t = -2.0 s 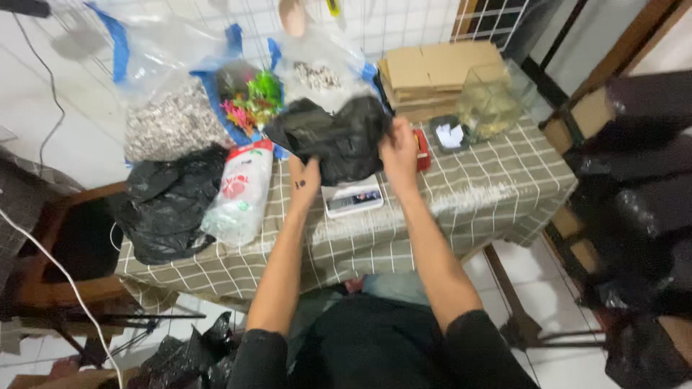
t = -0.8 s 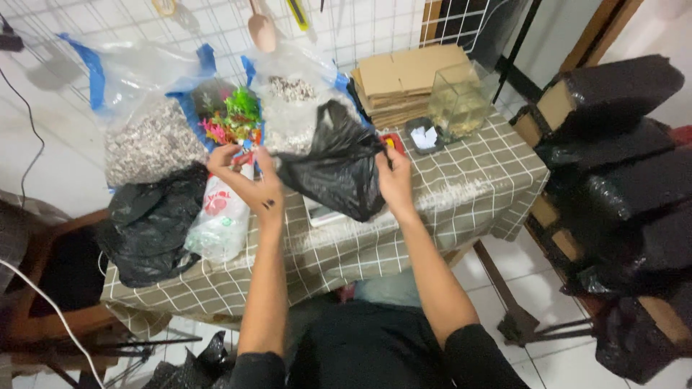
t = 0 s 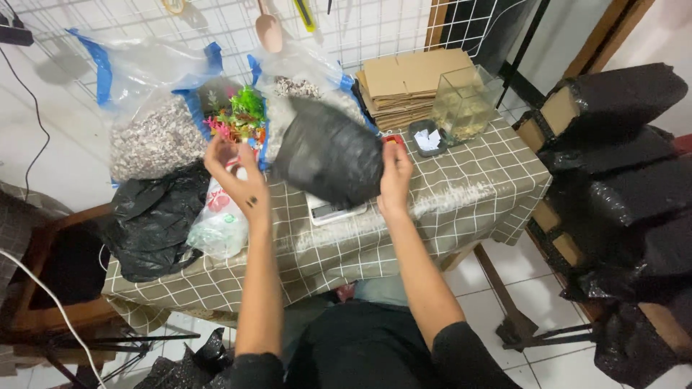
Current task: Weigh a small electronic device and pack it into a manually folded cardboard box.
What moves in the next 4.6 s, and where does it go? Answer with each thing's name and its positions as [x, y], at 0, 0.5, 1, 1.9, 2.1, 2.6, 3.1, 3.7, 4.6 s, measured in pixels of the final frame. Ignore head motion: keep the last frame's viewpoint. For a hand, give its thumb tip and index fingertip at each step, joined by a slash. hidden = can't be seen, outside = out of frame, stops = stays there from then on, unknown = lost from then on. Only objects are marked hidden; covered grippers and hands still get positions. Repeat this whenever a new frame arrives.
black plastic bag package: [332, 155] [316, 144] [317, 147] [329, 151] [316, 150] [327, 154] [305, 166] [309, 147] [313, 138]
left hand: [248, 142]/[220, 135] [340, 175]/[322, 167] [322, 165]/[301, 174] [308, 182]/[307, 171] [308, 170]/[309, 165] [313, 163]/[310, 174] [290, 174]/[287, 169] [230, 155]/[242, 148] [309, 161]/[309, 148]
right hand: [388, 144]/[381, 147] [347, 151]/[350, 138] [355, 158]/[365, 141] [366, 173]/[369, 157] [363, 164]/[377, 144] [343, 149]/[352, 127] [353, 157]/[361, 137] [353, 156]/[355, 140] [337, 159]/[338, 140]

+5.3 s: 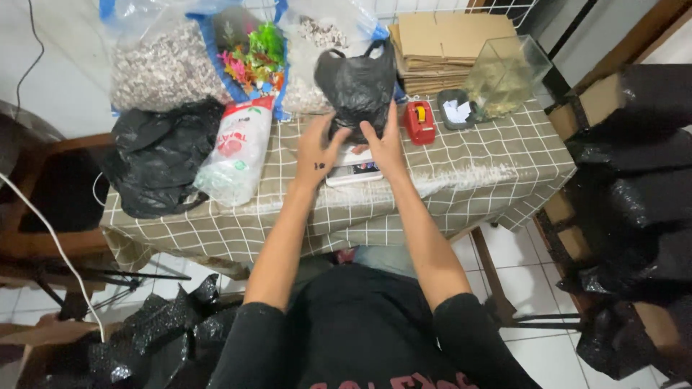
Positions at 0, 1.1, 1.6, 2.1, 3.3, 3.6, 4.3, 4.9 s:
black plastic bag package: [357, 92] [355, 105] [358, 104] [340, 107] [375, 98] [372, 99] [354, 99] [352, 107]
left hand: [350, 127]/[338, 112] [360, 144]/[326, 100] [347, 106]/[319, 67] [292, 102]/[268, 64] [360, 146]/[351, 127] [357, 141]/[352, 132] [349, 135]/[341, 125] [345, 133]/[355, 125]
right hand: [365, 120]/[394, 95] [360, 126]/[394, 97] [350, 132]/[368, 107] [348, 133]/[363, 148] [374, 121]/[377, 118] [382, 120]/[389, 111] [350, 137]/[356, 147] [359, 124]/[355, 143]

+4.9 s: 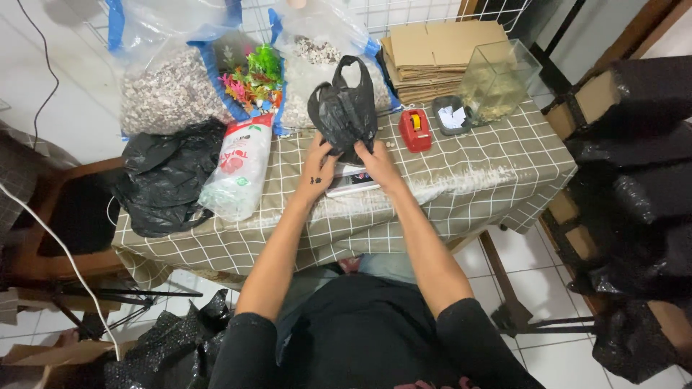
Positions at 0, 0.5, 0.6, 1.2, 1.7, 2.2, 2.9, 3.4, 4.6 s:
black plastic bag package: [346, 119] [351, 118] [354, 121] [350, 117] [340, 102] [344, 101] [344, 113] [351, 117] [344, 124]
left hand: [341, 145]/[351, 136] [345, 148]/[352, 144] [346, 149]/[353, 146] [322, 135]/[319, 119] [330, 134]/[336, 125] [348, 134]/[342, 124] [353, 135]/[330, 110] [343, 130]/[352, 120] [352, 124]/[344, 111]
right hand: [354, 135]/[351, 153] [347, 131]/[350, 120] [348, 131]/[352, 117] [406, 79]/[442, 76] [348, 132]/[351, 124] [356, 139]/[363, 122] [355, 139]/[347, 126] [356, 135]/[361, 121] [354, 142]/[358, 134]

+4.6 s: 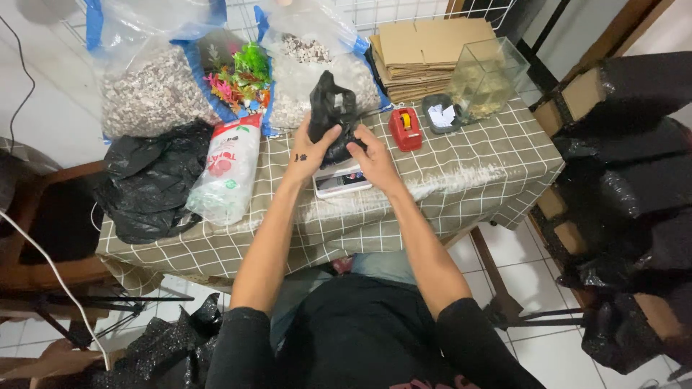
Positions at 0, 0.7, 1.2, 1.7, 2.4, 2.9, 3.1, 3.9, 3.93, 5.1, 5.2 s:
black plastic bag package: [334, 124] [341, 133] [334, 156] [352, 133] [349, 134] [354, 124] [346, 120] [342, 144] [341, 141] [341, 127] [341, 126]
folding brown cardboard box: [438, 41] [438, 41] [438, 41] [438, 41] [438, 41] [438, 41] [438, 41] [438, 41] [438, 41] [431, 20] [422, 19]
left hand: [343, 124]/[334, 111] [353, 136]/[328, 107] [343, 125]/[340, 137] [345, 151]/[351, 149] [346, 146]/[339, 151] [336, 138]/[333, 142] [336, 142]/[335, 141] [345, 151]/[329, 145] [344, 147]/[327, 147] [345, 123]/[347, 114] [337, 115]/[342, 110]
right hand: [345, 142]/[349, 134] [345, 157]/[344, 148] [339, 180]/[353, 132] [358, 136]/[360, 125] [353, 140]/[357, 130] [358, 131]/[363, 117] [353, 127]/[357, 117] [348, 150]/[342, 136] [347, 149]/[342, 136] [405, 39]/[411, 34] [406, 52]/[410, 42]

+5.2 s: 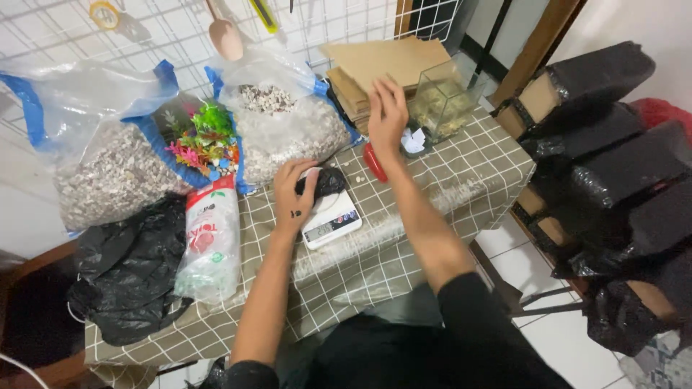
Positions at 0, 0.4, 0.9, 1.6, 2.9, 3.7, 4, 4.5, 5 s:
folding brown cardboard box: [383, 65] [330, 115] [299, 112] [309, 149] [309, 171] [295, 190] [301, 182] [305, 182] [293, 185]
left hand: [316, 169]/[319, 163] [296, 177]/[303, 175] [258, 159]/[232, 151] [263, 179]/[223, 170] [277, 189]/[217, 178] [293, 199]/[193, 197] [244, 229]/[212, 174] [255, 213]/[218, 178] [229, 196]/[215, 187]
right hand: [371, 92]/[372, 81] [316, 188]/[314, 171] [364, 134]/[404, 106] [364, 139]/[382, 120] [347, 151]/[380, 117] [353, 156]/[352, 138] [361, 147]/[367, 134] [357, 146]/[369, 122] [359, 155]/[363, 129]

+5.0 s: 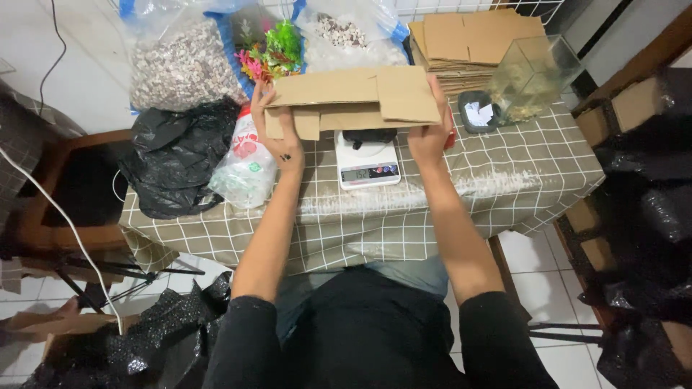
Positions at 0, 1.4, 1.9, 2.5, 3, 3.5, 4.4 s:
folding brown cardboard box: [351, 102] [353, 93] [360, 95] [361, 91] [376, 89] [362, 90] [364, 98]
left hand: [283, 106]/[273, 94] [283, 73]/[273, 60] [305, 141]/[293, 94] [330, 131]/[315, 100] [347, 131]/[337, 99] [324, 123]/[330, 103] [322, 131]/[326, 115]
right hand: [419, 105]/[433, 78] [411, 117]/[418, 88] [397, 119]/[422, 81] [391, 125]/[402, 90] [406, 117]/[417, 93] [401, 112]/[413, 94] [398, 124]/[410, 100]

